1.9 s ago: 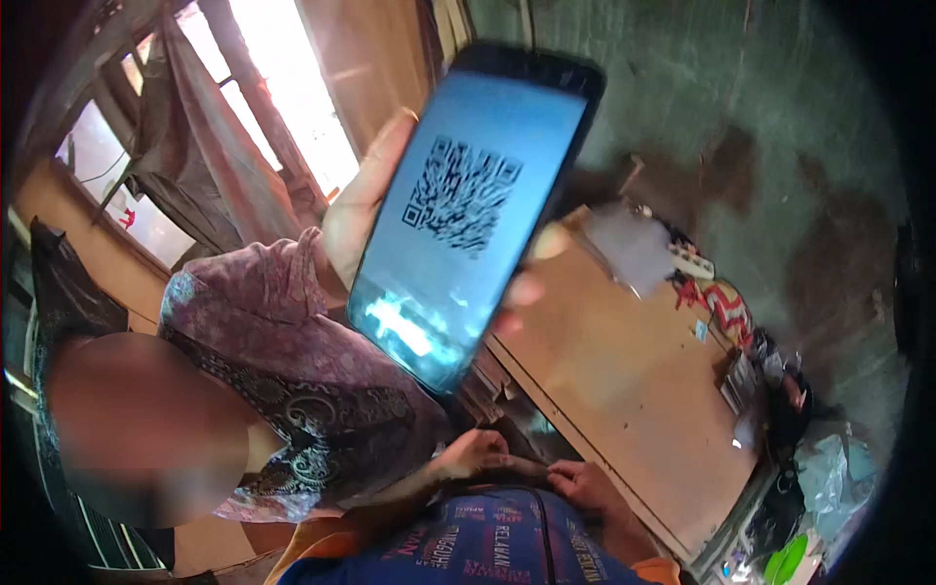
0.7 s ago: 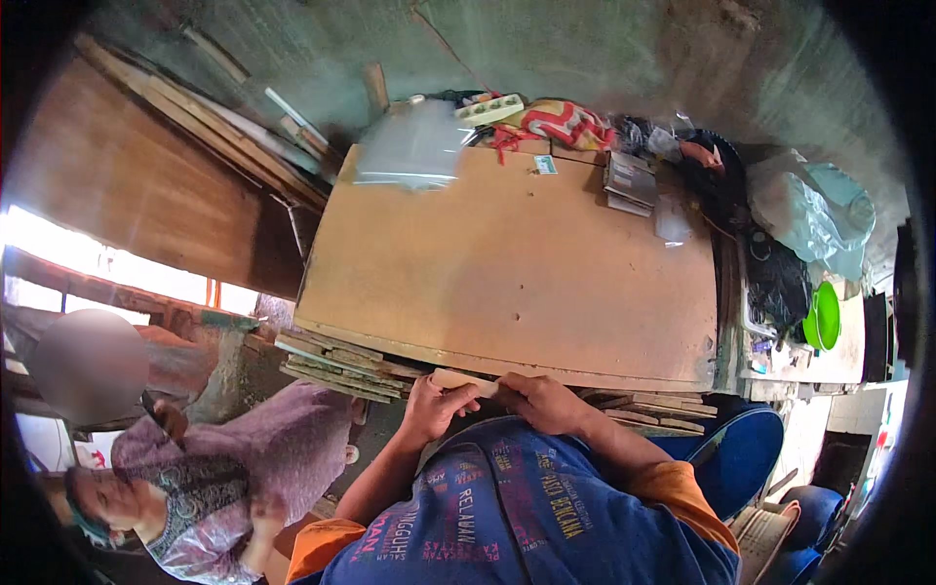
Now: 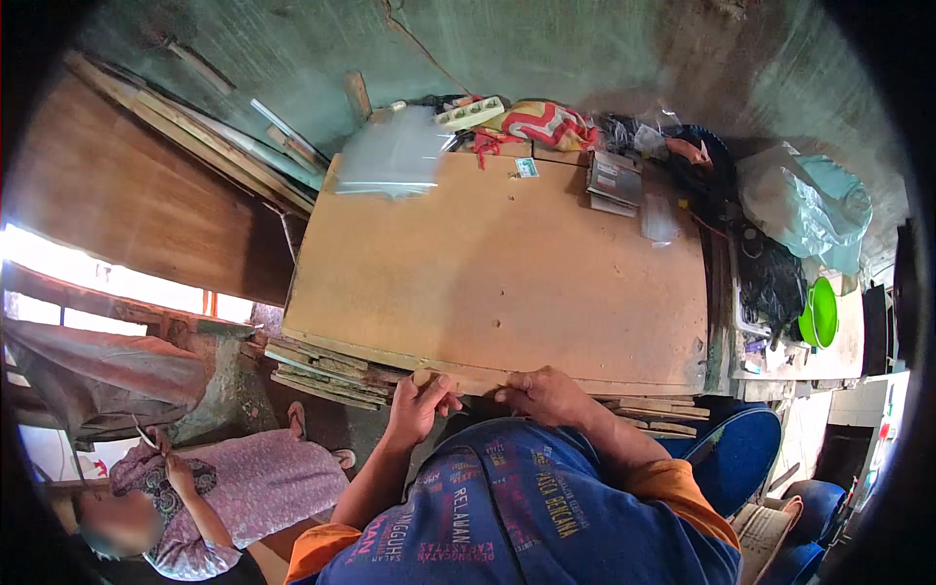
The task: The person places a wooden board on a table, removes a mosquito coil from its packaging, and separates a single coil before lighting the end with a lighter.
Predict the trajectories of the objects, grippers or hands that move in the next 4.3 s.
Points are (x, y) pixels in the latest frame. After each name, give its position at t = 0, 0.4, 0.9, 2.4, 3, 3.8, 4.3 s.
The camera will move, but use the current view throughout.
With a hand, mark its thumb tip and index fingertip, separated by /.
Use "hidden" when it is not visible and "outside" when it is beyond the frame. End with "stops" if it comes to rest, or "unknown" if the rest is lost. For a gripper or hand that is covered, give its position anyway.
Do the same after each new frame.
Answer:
thin flat wooden stick: (471, 382) (471, 381) (474, 376) (617, 283) stops
left hand: (444, 372)/(455, 381) (442, 369)/(452, 380) (451, 355)/(457, 367) (456, 347)/(457, 354) (354, 430)/(359, 431) (305, 425)/(286, 404) (305, 419)/(287, 398)
right hand: (501, 394)/(508, 394) (503, 391)/(502, 391) (519, 375)/(510, 376) (691, 274)/(696, 268) (594, 301)/(598, 290) (537, 451)/(548, 442) (532, 468)/(537, 461)

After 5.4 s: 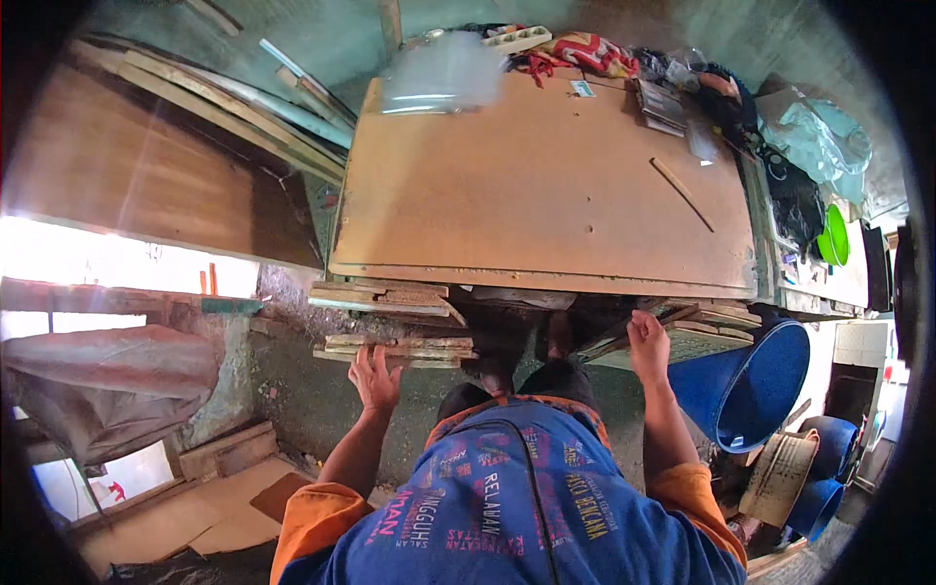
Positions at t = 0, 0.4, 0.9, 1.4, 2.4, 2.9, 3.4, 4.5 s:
thin flat wooden stick: (682, 195) (682, 195) (682, 195) (676, 187) (657, 165) (539, 245) (628, 178) (778, 261)
dark wooden board with white speckles: (392, 360) (388, 356) (391, 381) (404, 408) hidden hidden hidden (635, 232)
worn brown wooden board: (401, 344) (396, 326) (402, 306) stops
left hand: (397, 365)/(376, 342) (393, 362)/(377, 343) (391, 381)/(388, 372) (373, 425)/(370, 411) unknown
right hand: (630, 319)/(634, 311) (623, 325)/(627, 316) (643, 296)/(648, 286) (702, 200)/(712, 185) (694, 162)/(690, 167) (624, 233)/(602, 248) (718, 164)/(686, 167) (784, 258)/(781, 265)

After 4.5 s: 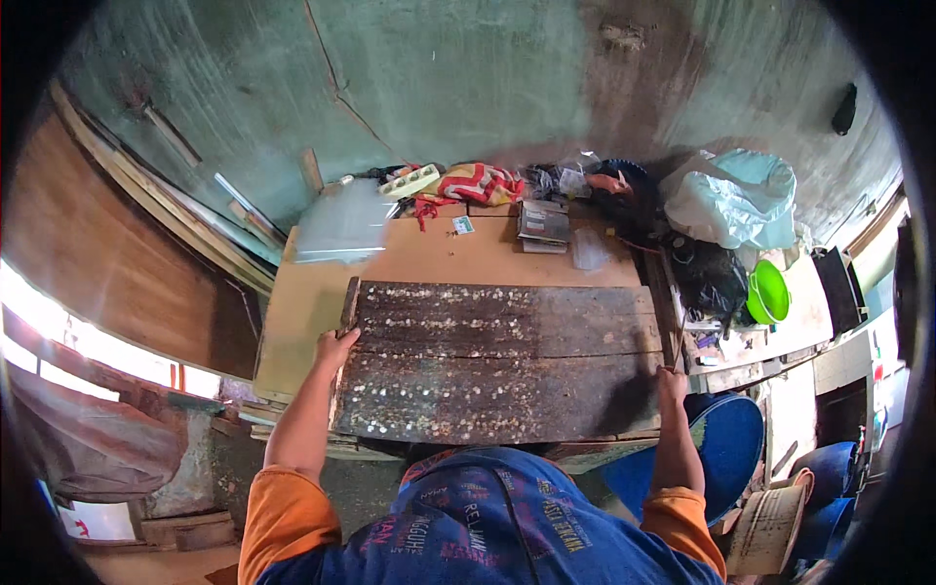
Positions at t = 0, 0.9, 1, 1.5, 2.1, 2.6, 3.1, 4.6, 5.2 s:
thin flat wooden stick: (680, 348) (626, 319) (626, 327) stops
dark wooden board with white speckles: (500, 361) (494, 340) stops
gray mosquito coil box: (544, 221) (544, 221) (544, 221) (544, 221) (544, 221) (539, 213) (537, 214) (535, 197) (531, 189)
left hand: (352, 326)/(345, 326) (354, 315)/(334, 304) (370, 312)/(345, 291) unknown
right hand: (656, 358)/(658, 364) (619, 318)/(627, 312) (617, 323)/(628, 313) (557, 265)/(564, 244) (525, 210)/(527, 196) (531, 209)/(529, 200) (532, 214)/(529, 199) (524, 195)/(523, 187) (517, 188)/(515, 181)

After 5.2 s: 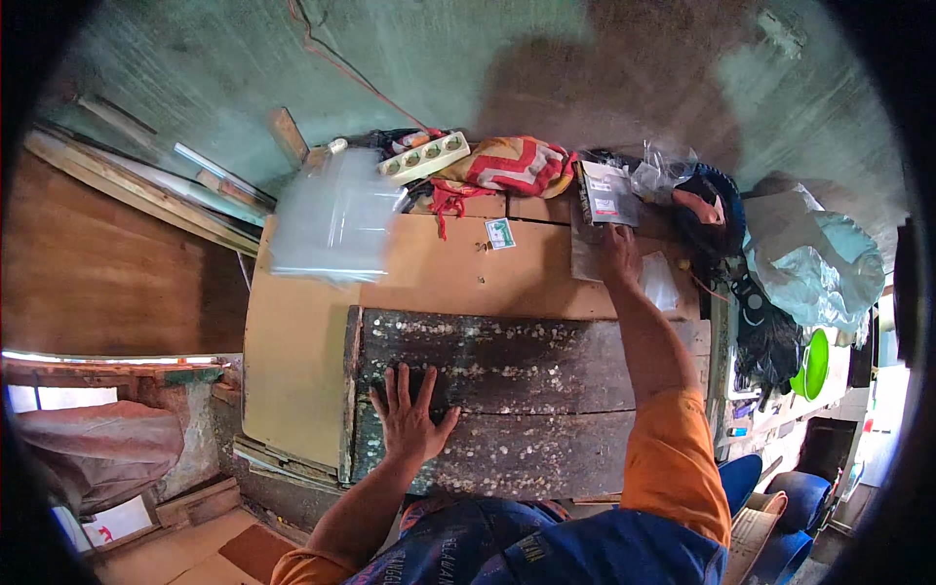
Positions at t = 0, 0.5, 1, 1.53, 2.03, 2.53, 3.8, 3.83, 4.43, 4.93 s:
gray mosquito coil box: (607, 195) (610, 188) (620, 177) (616, 176) (605, 218) (612, 320) (539, 497) (539, 499) (524, 539) (587, 475)
round black mosquito coil: hidden hidden hidden hidden hidden hidden hidden hidden (481, 550) (453, 527)
right hand: (611, 237)/(609, 221) (610, 234)/(609, 207) (617, 238)/(622, 201) (619, 221)/(627, 196) (635, 265)/(633, 240) (644, 370)/(645, 350) (577, 551)/(568, 536) (579, 552)/(571, 540) (568, 564)/(572, 563) (625, 502)/(624, 501)

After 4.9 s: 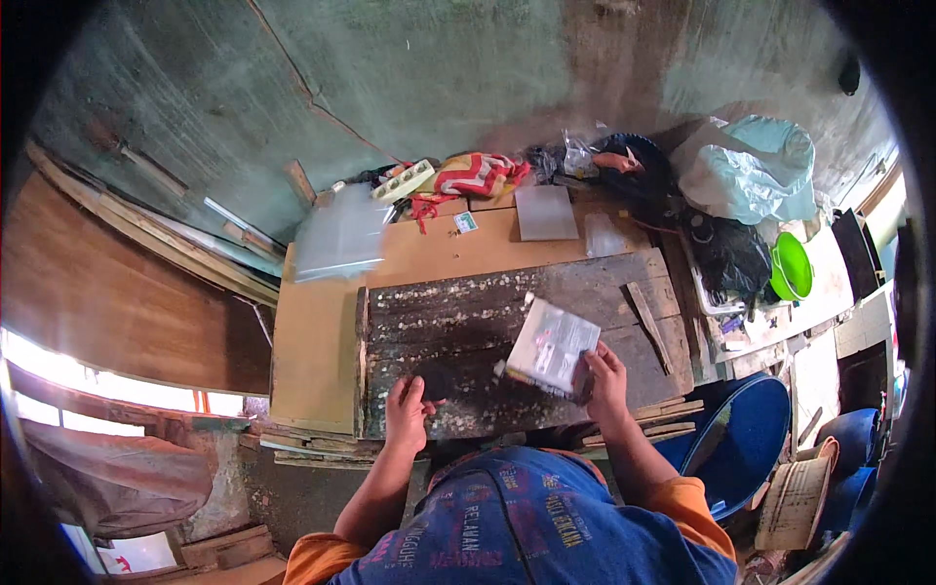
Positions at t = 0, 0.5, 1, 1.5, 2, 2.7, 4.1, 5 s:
gray mosquito coil box: (551, 347) (556, 195) (560, 188) stops
round black mosquito coil: (433, 383) (424, 409) (462, 376) (488, 406) (495, 429) (492, 427) (480, 390) (562, 215)
left hand: (418, 374)/(425, 378) (409, 401)/(417, 406) (452, 378)/(453, 377) (475, 409)/(475, 407) (480, 436)/(479, 430) (485, 436)/(484, 431) (484, 393)/(484, 395) (481, 333)/(464, 308)
right hand: (587, 349)/(586, 350) (588, 220)/(591, 218) (520, 375)/(512, 373) (516, 412)/(512, 413) (524, 422)/(519, 422) (516, 430)/(517, 426) (545, 376)/(543, 376) (563, 214)/(560, 215)

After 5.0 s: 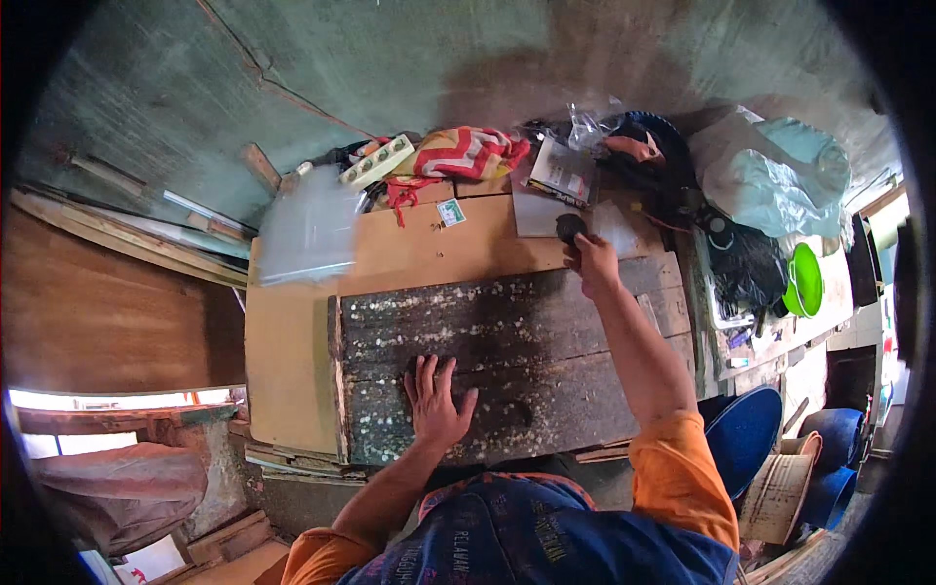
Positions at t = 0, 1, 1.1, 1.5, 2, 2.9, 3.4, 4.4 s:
gray mosquito coil box: (562, 171) (546, 164) (562, 183) (517, 357) (466, 451) (474, 477) (482, 484) (578, 221)
round black mosquito coil: (572, 230) (547, 173) (561, 194) (531, 402) (524, 502) hidden hidden hidden
left hand: (470, 388)/(449, 358) (462, 369)/(441, 334) (463, 374)/(442, 339) (445, 415)/(433, 381) (420, 481)/(422, 479) (428, 514)/(430, 512) (443, 514)/(444, 513) (387, 499)/(393, 483)
right hand: (574, 229)/(570, 228) (554, 170)/(550, 176) (560, 193)/(557, 196) (546, 398)/(544, 388) (531, 503)/(531, 497) (557, 503)/(557, 495) (540, 515)/(545, 516) (612, 241)/(623, 242)

